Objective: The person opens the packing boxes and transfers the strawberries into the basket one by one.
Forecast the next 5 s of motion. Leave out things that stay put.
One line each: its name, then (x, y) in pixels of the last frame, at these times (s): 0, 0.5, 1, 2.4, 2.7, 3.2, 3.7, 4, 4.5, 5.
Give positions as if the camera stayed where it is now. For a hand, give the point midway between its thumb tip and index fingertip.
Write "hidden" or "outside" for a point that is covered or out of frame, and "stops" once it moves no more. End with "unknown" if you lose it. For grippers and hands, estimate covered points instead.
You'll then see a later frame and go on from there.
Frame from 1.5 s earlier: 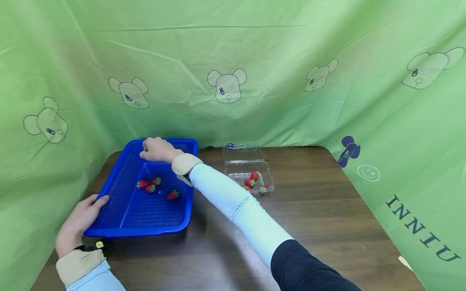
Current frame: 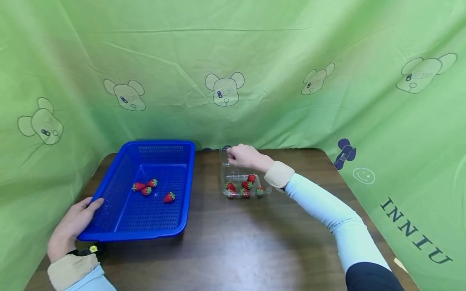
red strawberry: (246, 185) (246, 185) hidden (188, 161) (172, 165) (162, 178) (164, 189) (166, 189) stops
right hand: (235, 161) (246, 181) (252, 187) (191, 164) (174, 169) (164, 183) (171, 192) (168, 189) (171, 166) (200, 160)

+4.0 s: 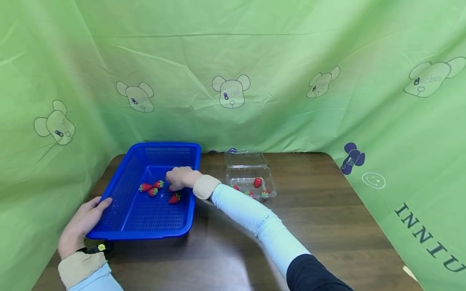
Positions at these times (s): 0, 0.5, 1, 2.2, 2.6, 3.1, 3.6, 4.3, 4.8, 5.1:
red strawberry: (236, 188) (236, 188) (236, 188) hidden (235, 188) (223, 162) (195, 155) (173, 181) (175, 185) (177, 187)
right hand: (174, 187) (178, 165) (206, 159) (237, 190) (239, 188) (228, 163) (198, 156) (178, 184) (180, 190) (180, 191)

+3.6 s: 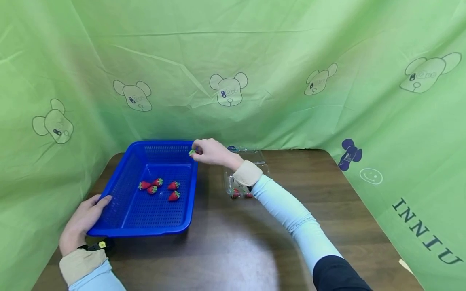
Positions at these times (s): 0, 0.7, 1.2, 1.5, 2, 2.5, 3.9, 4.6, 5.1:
red strawberry: (193, 153) (172, 179) (174, 183) (176, 185) (178, 188) stops
red strawberry: (248, 194) hidden hidden hidden hidden hidden (248, 193) (248, 192) (243, 175)
right hand: (196, 154) (176, 182) (179, 188) (179, 189) (178, 174) (206, 157) (249, 192) (253, 187) (246, 171)

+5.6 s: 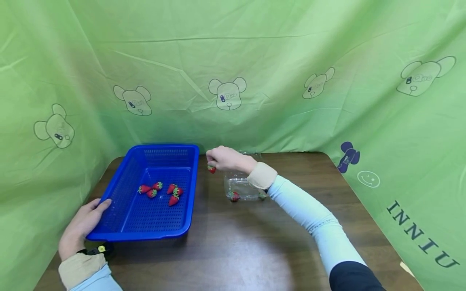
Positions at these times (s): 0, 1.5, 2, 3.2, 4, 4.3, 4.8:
red strawberry: (212, 168) (162, 206) (163, 207) (152, 215) stops
red strawberry: (234, 196) (234, 196) (234, 196) (234, 196) (234, 198) (234, 197) (233, 180)
right hand: (214, 165) (164, 204) (165, 206) (227, 169) (240, 196) (239, 196) (238, 181)

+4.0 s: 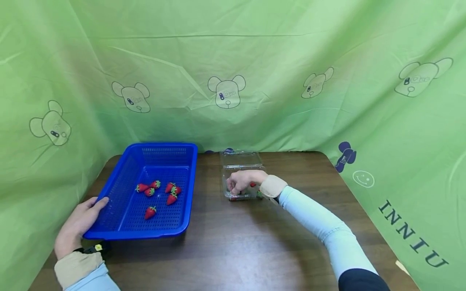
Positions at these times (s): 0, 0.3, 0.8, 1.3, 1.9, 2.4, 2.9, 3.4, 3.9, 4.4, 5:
red strawberry: (232, 196) (232, 196) (231, 179) (210, 160) (166, 156) (135, 176) (135, 186) (135, 196) (135, 204) stops
right hand: (238, 194) (237, 194) (236, 180) (214, 161) (169, 157) (138, 176) (127, 196) (129, 208) (130, 199) (138, 179) (189, 160)

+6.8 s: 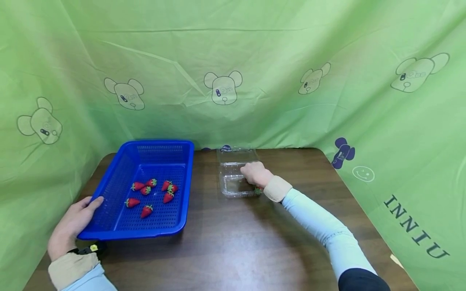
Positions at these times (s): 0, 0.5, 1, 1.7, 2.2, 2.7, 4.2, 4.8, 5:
red strawberry: (240, 170) (233, 164) (208, 156) (167, 173) (157, 196) (154, 209) stops
right hand: (254, 177) (239, 167) (212, 160) (170, 178) (160, 200) (158, 213) (209, 163) (251, 175) (257, 181)

